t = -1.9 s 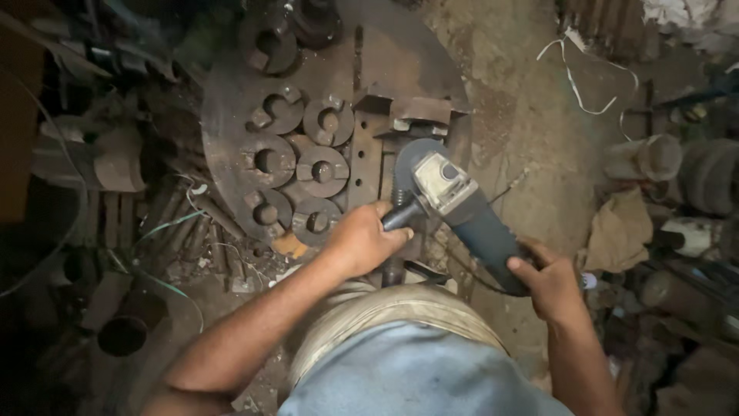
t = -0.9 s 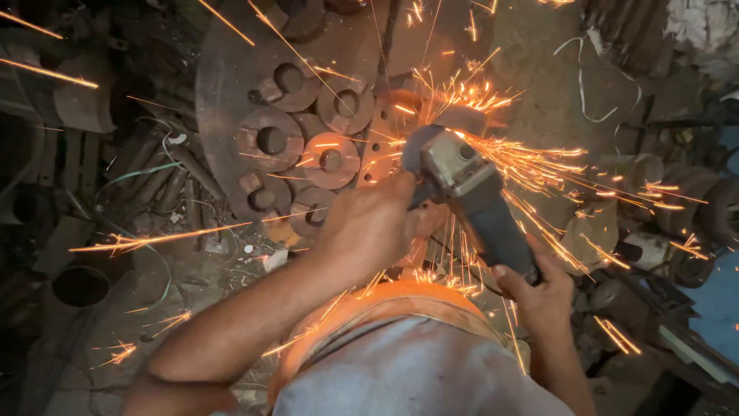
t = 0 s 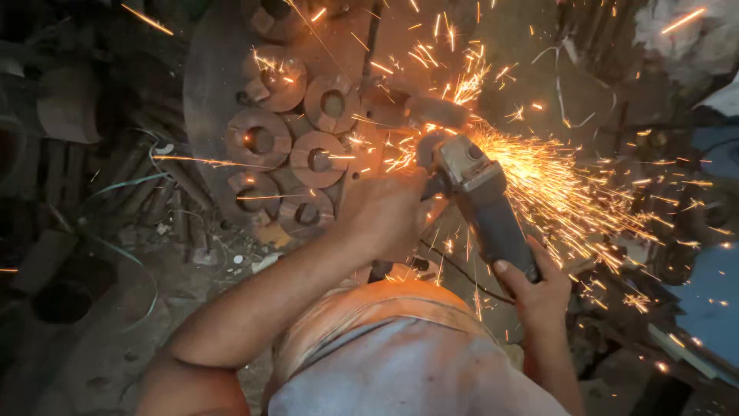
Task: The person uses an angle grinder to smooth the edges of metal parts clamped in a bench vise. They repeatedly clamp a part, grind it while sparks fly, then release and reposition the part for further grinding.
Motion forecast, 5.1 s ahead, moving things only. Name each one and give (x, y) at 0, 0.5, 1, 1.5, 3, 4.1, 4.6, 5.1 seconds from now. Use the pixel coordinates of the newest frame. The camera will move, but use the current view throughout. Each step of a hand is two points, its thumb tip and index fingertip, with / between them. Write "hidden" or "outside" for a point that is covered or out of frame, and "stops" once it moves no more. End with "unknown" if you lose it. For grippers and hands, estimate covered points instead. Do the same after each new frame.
angle grinder: (483, 208) (477, 213) (499, 217) (478, 220) (499, 222) (483, 212) (476, 219) (476, 215)
left hand: (432, 207)/(412, 194) (430, 215)/(418, 201) (458, 208)/(443, 191) (436, 215)/(415, 202) (454, 214)/(441, 195) (437, 207)/(420, 192) (432, 215)/(419, 198) (436, 209)/(417, 195)
right hand: (499, 265)/(523, 238) (490, 274)/(504, 249) (506, 278)/(528, 261) (488, 285)/(509, 260) (501, 286)/(529, 273) (491, 282)/(506, 260) (490, 289)/(507, 266) (485, 284)/(511, 264)

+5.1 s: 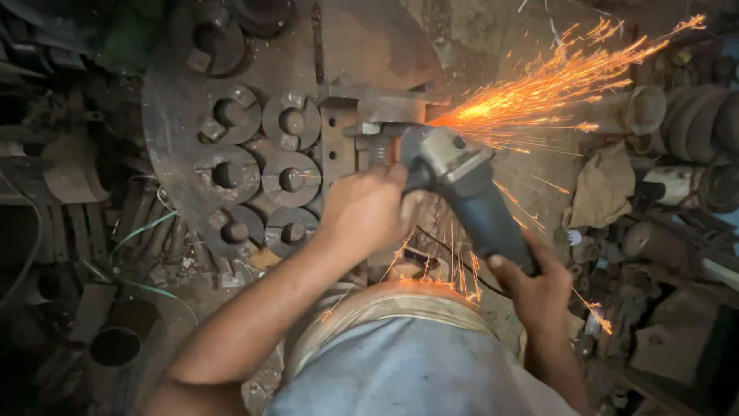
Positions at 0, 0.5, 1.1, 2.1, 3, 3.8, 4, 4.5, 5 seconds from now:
angle grinder: (468, 194) (454, 192) (454, 201) (409, 189) (406, 179) (406, 176) (423, 178) (399, 170) (399, 168)
left hand: (417, 200)/(395, 188) (401, 200)/(379, 188) (399, 212)/(377, 200) (359, 202)/(337, 186) (349, 189)/(331, 171) (356, 179)/(341, 161) (371, 172)/(351, 157) (352, 172)/(331, 159) (348, 178)/(330, 166)
right hand: (495, 262)/(521, 236) (486, 257)/(510, 227) (487, 264)/(510, 237) (447, 261)/(474, 226) (447, 253)/(471, 221) (440, 243)/(460, 212) (453, 239)/(477, 218) (433, 232)/(456, 202) (433, 230)/(455, 202)

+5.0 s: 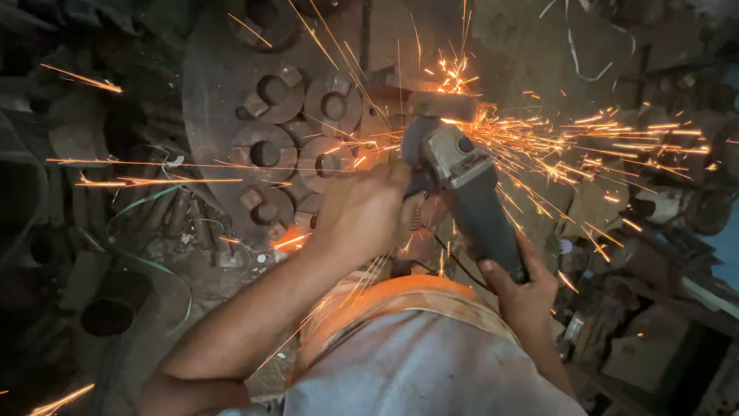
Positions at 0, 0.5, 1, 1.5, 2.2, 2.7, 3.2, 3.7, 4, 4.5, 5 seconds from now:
angle grinder: (471, 199) (490, 201) (545, 247) (578, 223) (516, 18) outside outside stops
threaded vise screw: (416, 215) (416, 215) (416, 215) (416, 215) (416, 215) (466, 210) (447, 151) (421, 130) (406, 125) (399, 136) (403, 128)
thin metal rod: hidden hidden hidden hidden (500, 258) (500, 258) (500, 258) (451, 253) (400, 234) (406, 232) (411, 231)
left hand: (415, 205)/(396, 190) (436, 197)/(425, 184) (482, 209)/(469, 197) (504, 206)/(494, 181) (376, 282)/(349, 278) (380, 233)/(342, 233) (403, 187)/(373, 178) (403, 172)/(382, 158) (412, 170)/(393, 152) (363, 157)/(390, 152) (378, 193)/(379, 186)
right hand: (485, 263)/(508, 234) (505, 257)/(524, 234) (553, 313)/(566, 261) (588, 270)/(573, 217) (509, 68)/(521, 8) (432, 35)/outside (440, 194)/(428, 164) (434, 206)/(439, 209) (432, 216)/(443, 211) (620, 287)/(558, 243) (597, 62)/(591, 23)

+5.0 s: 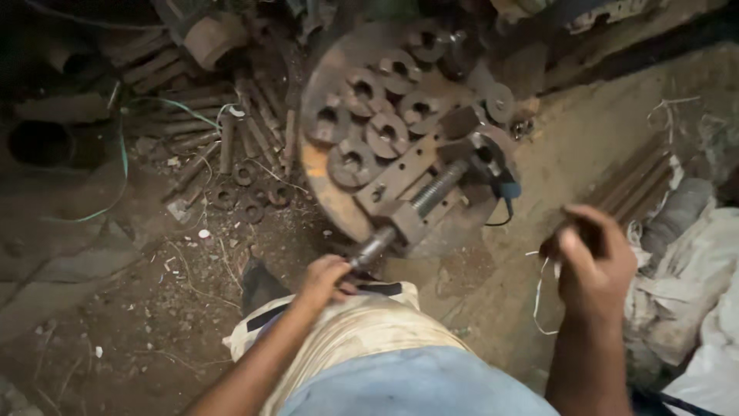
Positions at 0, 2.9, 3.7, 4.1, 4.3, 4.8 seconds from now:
stepped metal shaft: (464, 49) hidden (464, 217) (458, 212) (449, 217) (444, 208)
threaded vise screw: (410, 215) (448, 185) stops
left hand: (348, 264)/(351, 263) (424, 238)/(387, 197) (425, 236)/(392, 192) (419, 232)/(382, 190) (416, 231)/(377, 189) (411, 231)/(372, 190)

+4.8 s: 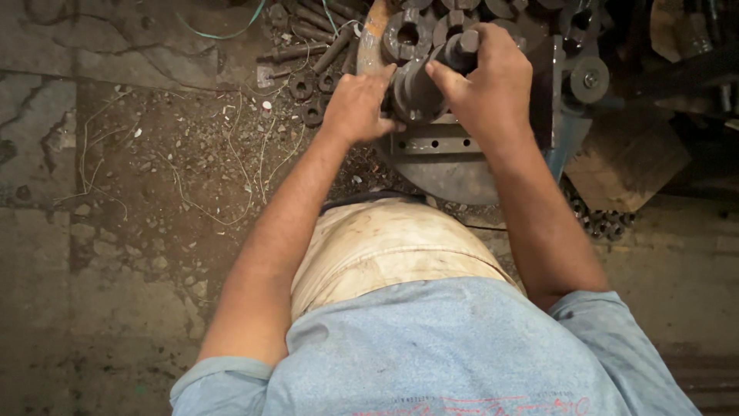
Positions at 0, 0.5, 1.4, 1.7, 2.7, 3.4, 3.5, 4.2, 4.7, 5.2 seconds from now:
notched metal ring with shiny ground edges: (412, 92) (412, 92) (412, 92) (412, 92) (412, 92) (412, 92) (412, 92) (412, 92) (424, 108) outside
notched metal ring: (580, 23) (580, 23) (580, 23) (580, 23) (580, 23) (580, 23) outside (474, 9) (473, 2) (473, 2)
stepped metal shaft: (440, 72) (441, 69) (446, 82) (451, 143) (499, 159) stops
left hand: (407, 132)/(395, 55) (419, 136)/(400, 57) (417, 125)/(404, 48) (422, 130)/(404, 47) (406, 143)/(387, 31) (388, 125)/(375, 28) (377, 131)/(358, 43) (348, 101)/(322, 36) (342, 134)/(316, 74) (314, 111)/(290, 54)
right hand: (432, 69)/(471, 30) (425, 79)/(456, 46) (428, 95)/(459, 64) (435, 157)/(457, 126) (538, 186)/(570, 164) (566, 5)/outside (547, 15)/outside (479, 38)/outside (435, 155)/(408, 75) outside

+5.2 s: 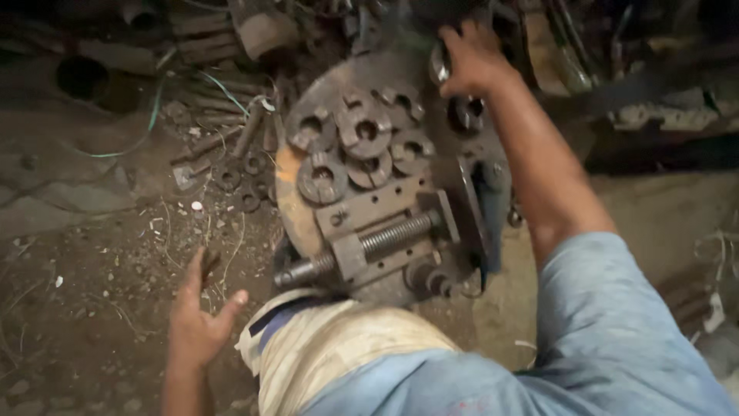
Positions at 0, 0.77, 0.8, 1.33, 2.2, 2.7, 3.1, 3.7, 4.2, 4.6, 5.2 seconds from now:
notched metal ring with shiny ground edges: (450, 64) (441, 97) stops
notched metal ring: (365, 131) (365, 131) (365, 131) (359, 127) (408, 245) (433, 246) (488, 201) (470, 200) (475, 191) stops
left hand: (241, 294)/(197, 249) (236, 247)/(207, 199) (236, 246)/(206, 199) (287, 198)/(267, 157) (398, 196)/(439, 222) (403, 184)/(439, 210) (224, 160)/(266, 159) (206, 236)/(238, 229) (247, 238)/(261, 233) (274, 212)/(293, 217) (275, 216)/(268, 203)
right hand: (441, 99)/(436, 31) (442, 61)/(466, 51) (438, 61)/(463, 45) (352, 161)/(351, 87) (447, 246)/(446, 229) (459, 250)/(460, 236) (491, 211)/(510, 201) (464, 214)/(488, 207) (466, 197)/(494, 196) (462, 201)/(489, 196) (458, 195)/(488, 187)

